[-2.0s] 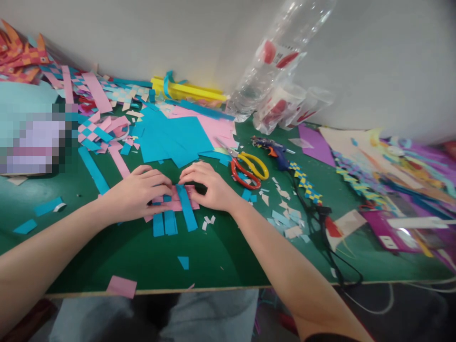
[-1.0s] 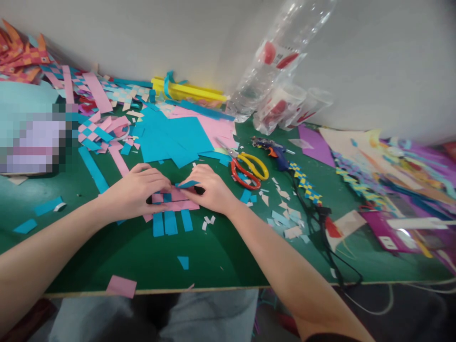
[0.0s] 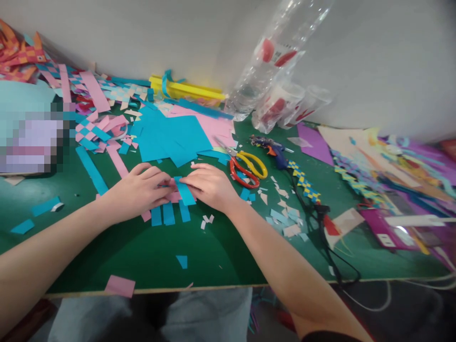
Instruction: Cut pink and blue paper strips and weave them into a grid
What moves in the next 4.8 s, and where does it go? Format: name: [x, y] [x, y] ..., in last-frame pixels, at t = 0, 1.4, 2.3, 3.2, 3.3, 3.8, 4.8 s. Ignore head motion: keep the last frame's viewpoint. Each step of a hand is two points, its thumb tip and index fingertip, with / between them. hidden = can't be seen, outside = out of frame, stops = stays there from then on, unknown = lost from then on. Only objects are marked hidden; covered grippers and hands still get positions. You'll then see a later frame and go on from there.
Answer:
left hand: [170, 199]/[169, 194] [170, 193]/[170, 188] stops
right hand: [183, 184]/[177, 185] [183, 182]/[176, 175] [183, 176]/[189, 177] [179, 182]/[181, 183] [180, 183]/[181, 184] [177, 184]/[185, 183] [179, 181]/[187, 181]

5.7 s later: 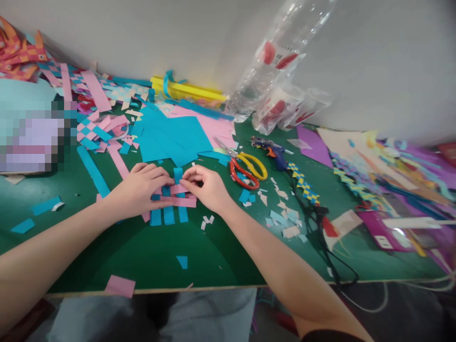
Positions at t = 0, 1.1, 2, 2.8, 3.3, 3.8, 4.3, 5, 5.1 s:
pink and blue woven paper grid: [170, 196] [171, 195] [170, 196] [165, 195] [165, 190] [168, 189] [173, 182] [172, 176] [171, 176]
left hand: [176, 203]/[173, 186] [178, 203]/[183, 177] [175, 207]/[179, 181] [170, 198]/[179, 176] [167, 193]/[173, 165] [173, 203]/[175, 167] [171, 183]/[168, 169] [167, 182]/[165, 175] [166, 178]/[165, 173]
right hand: [180, 182]/[184, 181] [185, 177]/[186, 184] [186, 176]/[185, 171] [190, 171]/[187, 170] [185, 176]/[180, 165] [179, 179]/[184, 168] [184, 176]/[188, 162] [185, 178]/[184, 176] [183, 181]/[183, 173]

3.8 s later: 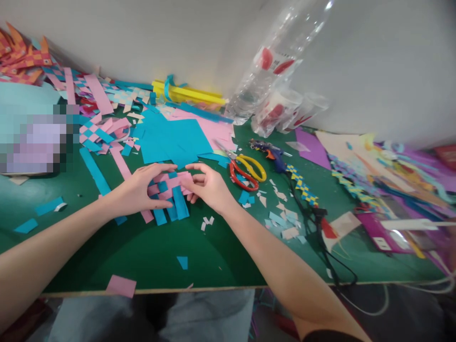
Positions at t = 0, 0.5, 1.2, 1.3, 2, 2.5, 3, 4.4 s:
pink and blue woven paper grid: [169, 190] [174, 183] [173, 177] [173, 177] [172, 183] [173, 188] [173, 186] [174, 175]
left hand: [174, 204]/[176, 169] [172, 184]/[170, 170] [168, 183]/[167, 176] [168, 179]/[166, 174] [167, 178]/[163, 178] [169, 183]/[168, 180] [169, 183]/[166, 182] [164, 173]/[163, 171]
right hand: [180, 180]/[185, 169] [185, 178]/[189, 164] [185, 179]/[185, 177] [184, 182]/[184, 175] [186, 180]/[185, 184] [181, 187]/[183, 185] [183, 184]/[178, 189] [188, 178]/[185, 174]

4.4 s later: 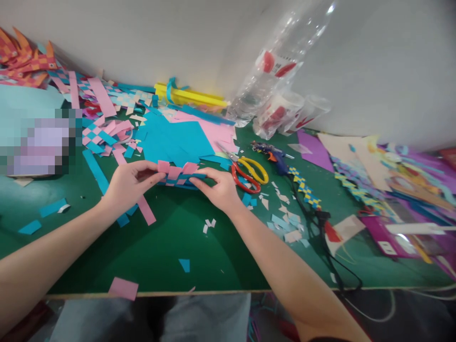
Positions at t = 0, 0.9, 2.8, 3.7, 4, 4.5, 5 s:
pink and blue woven paper grid: [177, 177] [176, 175] [169, 179] [168, 180] [168, 179] [169, 180] [175, 172]
left hand: [166, 175]/[165, 173] [166, 174]/[164, 172] [172, 187]/[166, 188] [169, 183]/[168, 184] [168, 181]/[166, 183] [170, 183]/[167, 186] [161, 171]/[161, 171]
right hand: [190, 180]/[187, 176] [192, 179]/[188, 179] [178, 194]/[180, 179] [180, 189]/[179, 186] [180, 190]/[178, 189] [180, 189]/[180, 192] [189, 179]/[187, 180]

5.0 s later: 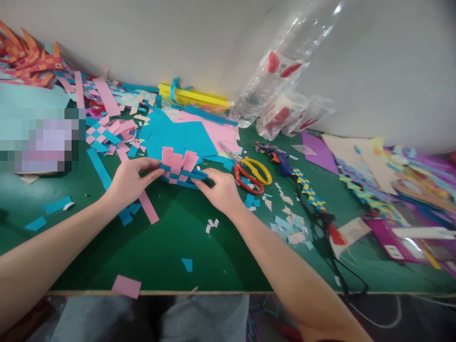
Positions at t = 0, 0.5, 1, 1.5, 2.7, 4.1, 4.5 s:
pink and blue woven paper grid: [179, 171] [180, 173] [181, 174] [182, 171] [181, 176] hidden [171, 163]
left hand: [165, 170]/[164, 170] [165, 174]/[166, 174] [169, 178]/[166, 179] [171, 184]/[168, 183] [174, 181]/[173, 173] unknown
right hand: [192, 179]/[190, 179] [184, 186]/[188, 182] [187, 182]/[189, 182] [188, 182]/[189, 178] [169, 168]/[174, 170] [191, 145]/[191, 124] [190, 168]/[187, 162]

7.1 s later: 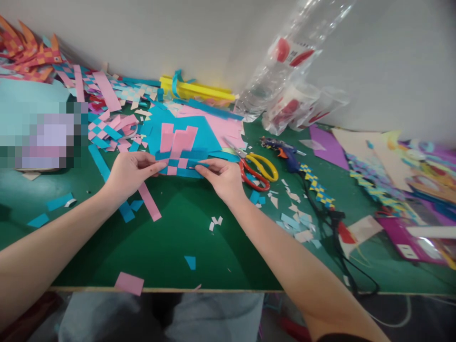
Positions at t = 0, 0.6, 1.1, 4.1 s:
pink and blue woven paper grid: [178, 157] [177, 159] [178, 163] [182, 172]
right hand: [194, 167]/[194, 166] [194, 168]/[199, 175] [195, 170]/[198, 173] [188, 177]/[190, 167]

